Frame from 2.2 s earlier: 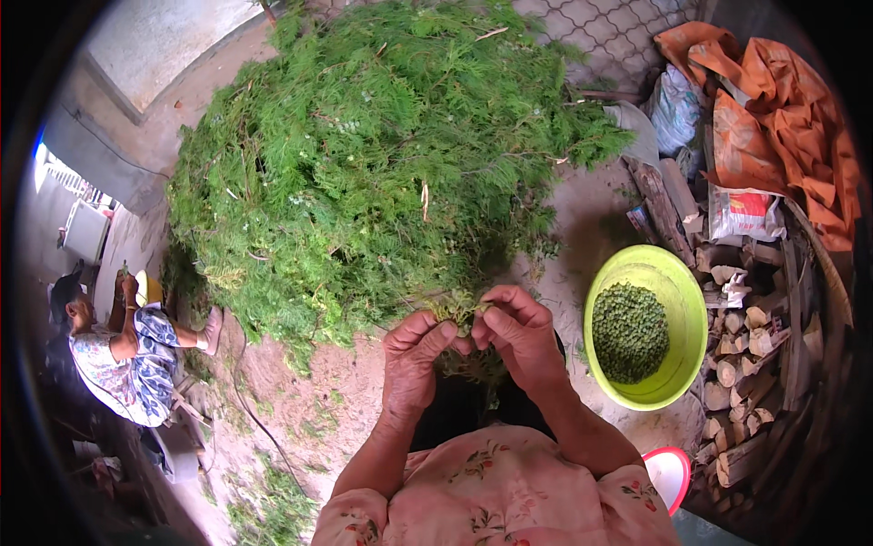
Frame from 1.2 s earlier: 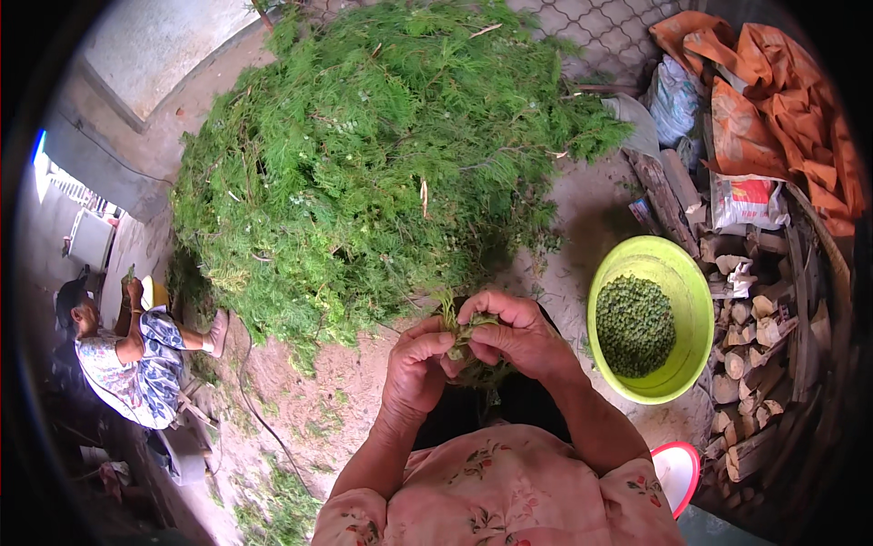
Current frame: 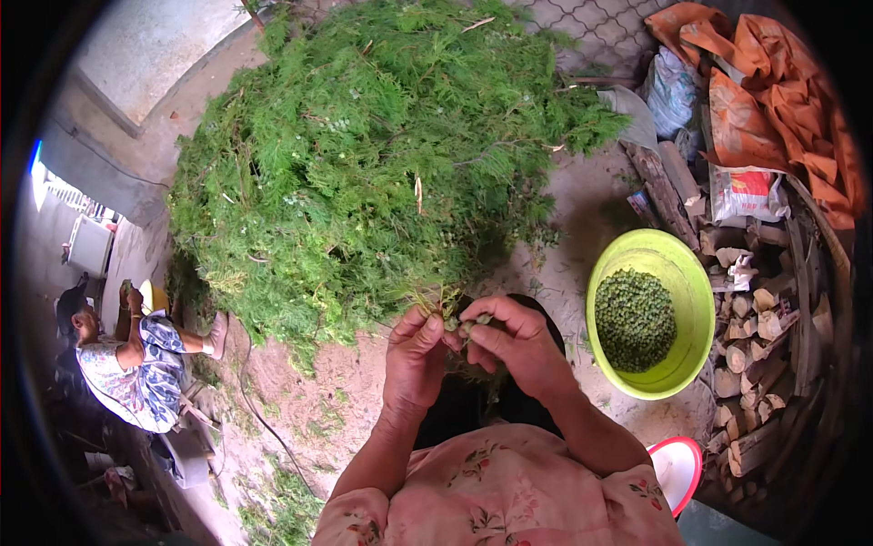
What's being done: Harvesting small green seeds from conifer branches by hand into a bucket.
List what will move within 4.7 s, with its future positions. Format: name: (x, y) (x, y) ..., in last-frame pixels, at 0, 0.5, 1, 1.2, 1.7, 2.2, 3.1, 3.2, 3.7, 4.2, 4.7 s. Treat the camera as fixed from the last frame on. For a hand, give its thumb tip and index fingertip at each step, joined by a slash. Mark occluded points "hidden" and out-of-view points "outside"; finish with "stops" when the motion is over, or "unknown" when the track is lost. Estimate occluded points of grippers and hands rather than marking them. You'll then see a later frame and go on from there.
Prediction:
thin conifer branch: (461, 341) (465, 343) (453, 349) (461, 350) (462, 353) (434, 351) (498, 226) (484, 211) (446, 237) (417, 269) (402, 265)
left hand: (436, 320)/(441, 313) (451, 324)/(451, 331) (367, 315)/(381, 320) (372, 319)/(388, 329) (391, 327)/(404, 336) (326, 319)/(337, 322) (411, 330)/(422, 330) (443, 336)/(454, 331) (438, 346)/(448, 342) (427, 356)/(430, 342) (379, 341)/(389, 327)
right hand: (479, 323)/(471, 311) (466, 327)/(462, 318) (655, 298)/(660, 281) (644, 301)/(649, 285) (489, 307)/(490, 298) (507, 375)/(506, 372) (490, 307)/(477, 322) (477, 308)/(464, 324) (449, 320)/(435, 336) (414, 318)/(404, 324) (430, 307)/(425, 317)

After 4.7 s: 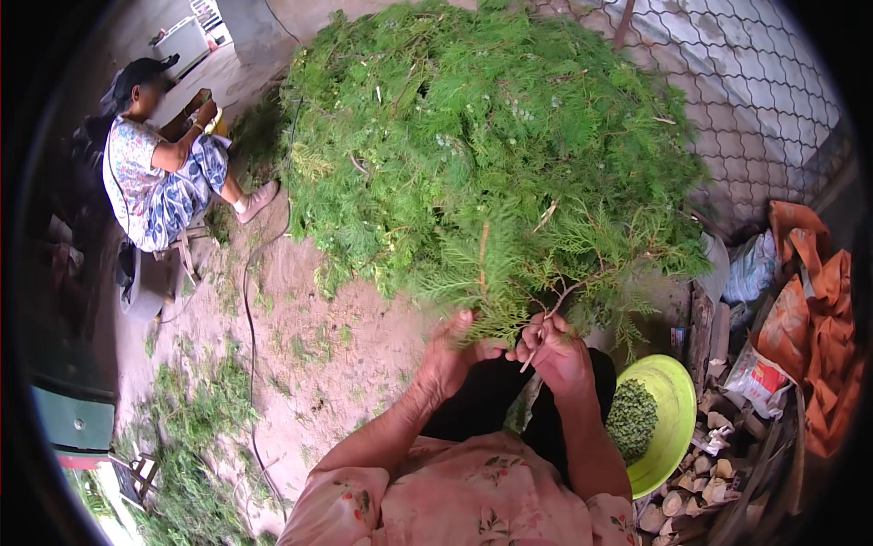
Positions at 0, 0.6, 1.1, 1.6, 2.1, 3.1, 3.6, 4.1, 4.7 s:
thin conifer branch: (546, 273) (536, 277) (552, 294) (528, 296) (560, 280) (485, 247) hidden hidden hidden
left hand: (478, 321)/(485, 313) (468, 302)/(466, 294) (473, 304)/(466, 296) (457, 311)/(459, 305) (482, 336)/(486, 331) (446, 333)/(453, 318) (152, 431)/(150, 441) (360, 349)/(361, 341) (402, 251)/(396, 244)
right hand: (550, 322)/(540, 327) (546, 333)/(536, 334) (539, 337)/(526, 341) (524, 344)/(511, 348) (539, 324)/(524, 325) (636, 390)/(639, 383) (651, 429)/(651, 433) (645, 322)/(641, 315) (586, 318)/(578, 315)

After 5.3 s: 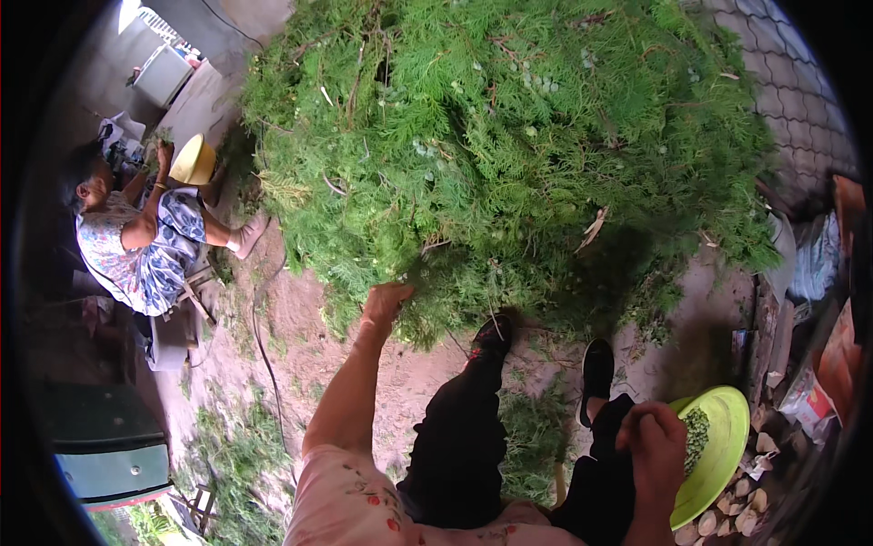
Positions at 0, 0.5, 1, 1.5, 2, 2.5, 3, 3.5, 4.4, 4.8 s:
thick forked conifer branch: (423, 273) (440, 277) (565, 337) (639, 382) (770, 323) (755, 323) (786, 346) (712, 292) (597, 308) (572, 325)
small conifer sprig with seeds: hidden hidden hidden hidden hidden hidden (527, 233) (542, 244) (596, 291) (618, 306)
left hand: (408, 293)/(410, 291) (470, 276)/(461, 290) (646, 354)/(638, 370) (724, 449)/(709, 460) (645, 355)/(649, 324) (568, 318)/(571, 308) (495, 300)/(489, 290) (546, 255)/(547, 244) (606, 243)/(611, 239) (620, 278)/(613, 268)
right hand: (643, 420)/(631, 414) (629, 410)/(621, 403) (598, 383)/(601, 363) (674, 346)/(669, 284) (779, 296)/(750, 258) (768, 292)/(742, 269) (806, 317)/(792, 303) (678, 295)/(659, 300) (554, 356)/(562, 344) (678, 294)/(677, 279)

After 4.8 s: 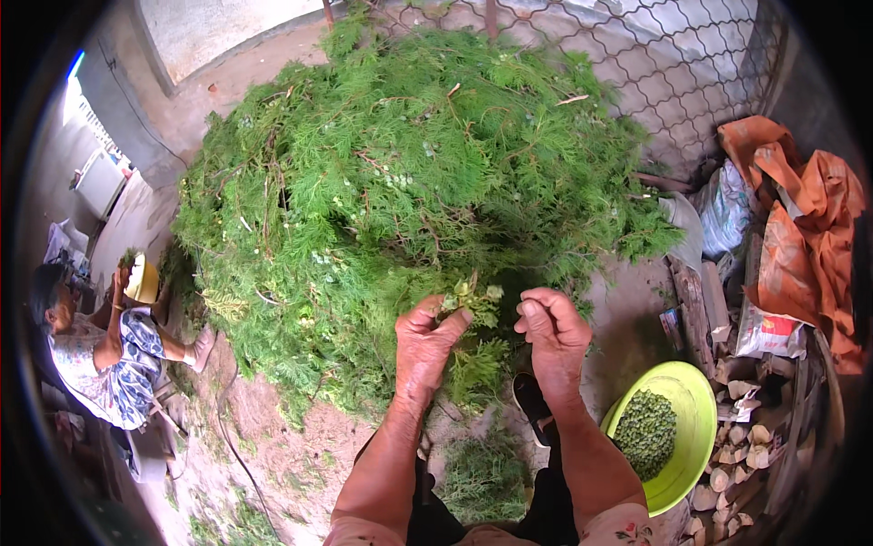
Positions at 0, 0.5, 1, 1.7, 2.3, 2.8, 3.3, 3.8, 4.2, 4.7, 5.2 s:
small conifer sprig with seeds: (472, 334) (476, 329) (473, 334) (476, 342) (489, 355) (495, 350) (481, 361) (475, 365) (488, 359) (488, 365) (487, 347)
left hand: (468, 314)/(457, 309) (472, 310)/(467, 303) (481, 319)/(478, 306) (488, 321)/(484, 313) (505, 338)/(500, 328) (487, 338)/(487, 322) (488, 343)/(486, 327) (486, 346)/(485, 331) (494, 344)/(492, 332) (494, 350)/(490, 348) (473, 318)/(473, 311)
right hand: (520, 309)/(517, 299) (487, 325)/(498, 301) (504, 318)/(495, 311) (502, 313)/(499, 305) (513, 312)/(506, 306) (510, 311)/(504, 312) (510, 317)/(501, 325) (520, 309)/(506, 321) (515, 319)/(508, 311) (495, 334)/(495, 327) (527, 303)/(516, 297)

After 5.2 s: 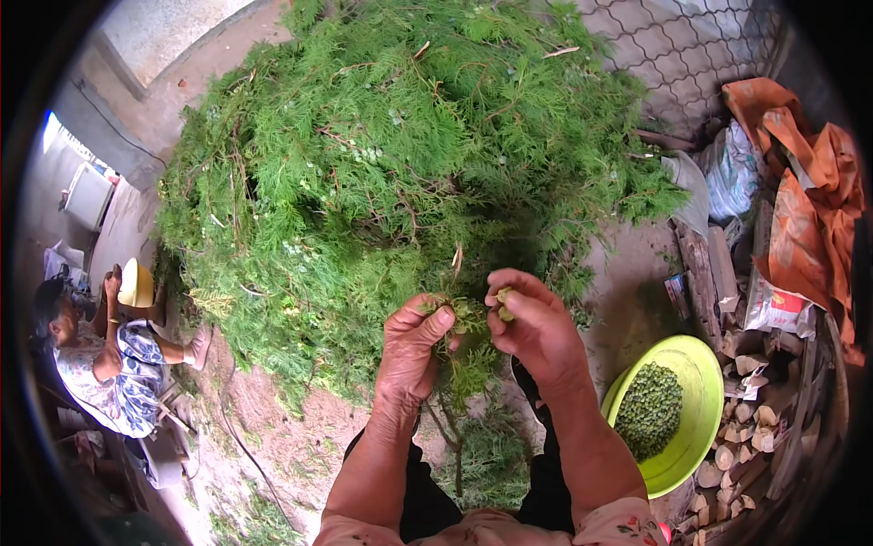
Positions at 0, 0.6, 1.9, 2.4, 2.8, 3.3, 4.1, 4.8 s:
thick forked conifer branch: (447, 358) (447, 358) (471, 334) (479, 335) (452, 313) (433, 317) (456, 309) (465, 310)
small conifer sprig with seeds: (467, 344) (454, 353) (468, 389) hidden hidden hidden hidden hidden
left hand: (449, 312)/(449, 302) (445, 309)/(447, 306) (374, 337)/(440, 367) (454, 324)/(454, 307) (445, 317)/(419, 331) (428, 306)/(418, 325) (453, 318)/(446, 330) (460, 322)/(447, 330)
right hand: (511, 292)/(498, 284) (521, 291)/(505, 296) (452, 386)/(455, 362) (445, 397)/(437, 381) (452, 384)/(457, 368) (475, 339)/(475, 326) (481, 311)/(473, 323) (485, 309)/(477, 318)

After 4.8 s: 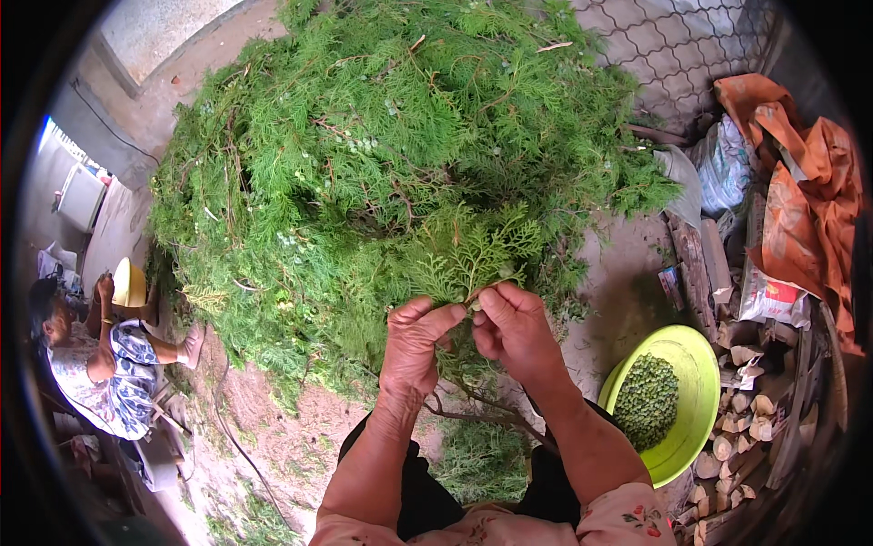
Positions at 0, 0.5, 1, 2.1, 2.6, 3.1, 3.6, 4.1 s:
thick forked conifer branch: (467, 289) (475, 302) (477, 300) (475, 297) (471, 300) (473, 306) (484, 318) (469, 329)
left hand: (459, 308)/(446, 315) (461, 320)/(438, 303) (474, 311)/(453, 340) (468, 308)/(467, 300) (475, 313)/(472, 302) (487, 321)/(485, 307) (452, 304)/(455, 307) (447, 295)/(455, 297)
right hand: (484, 294)/(475, 303) (492, 312)/(486, 288) (483, 320)/(484, 306) (506, 294)/(497, 279) (502, 290)/(492, 286) (497, 307)/(490, 303) (611, 314)/(606, 296) (646, 352)/(646, 335)

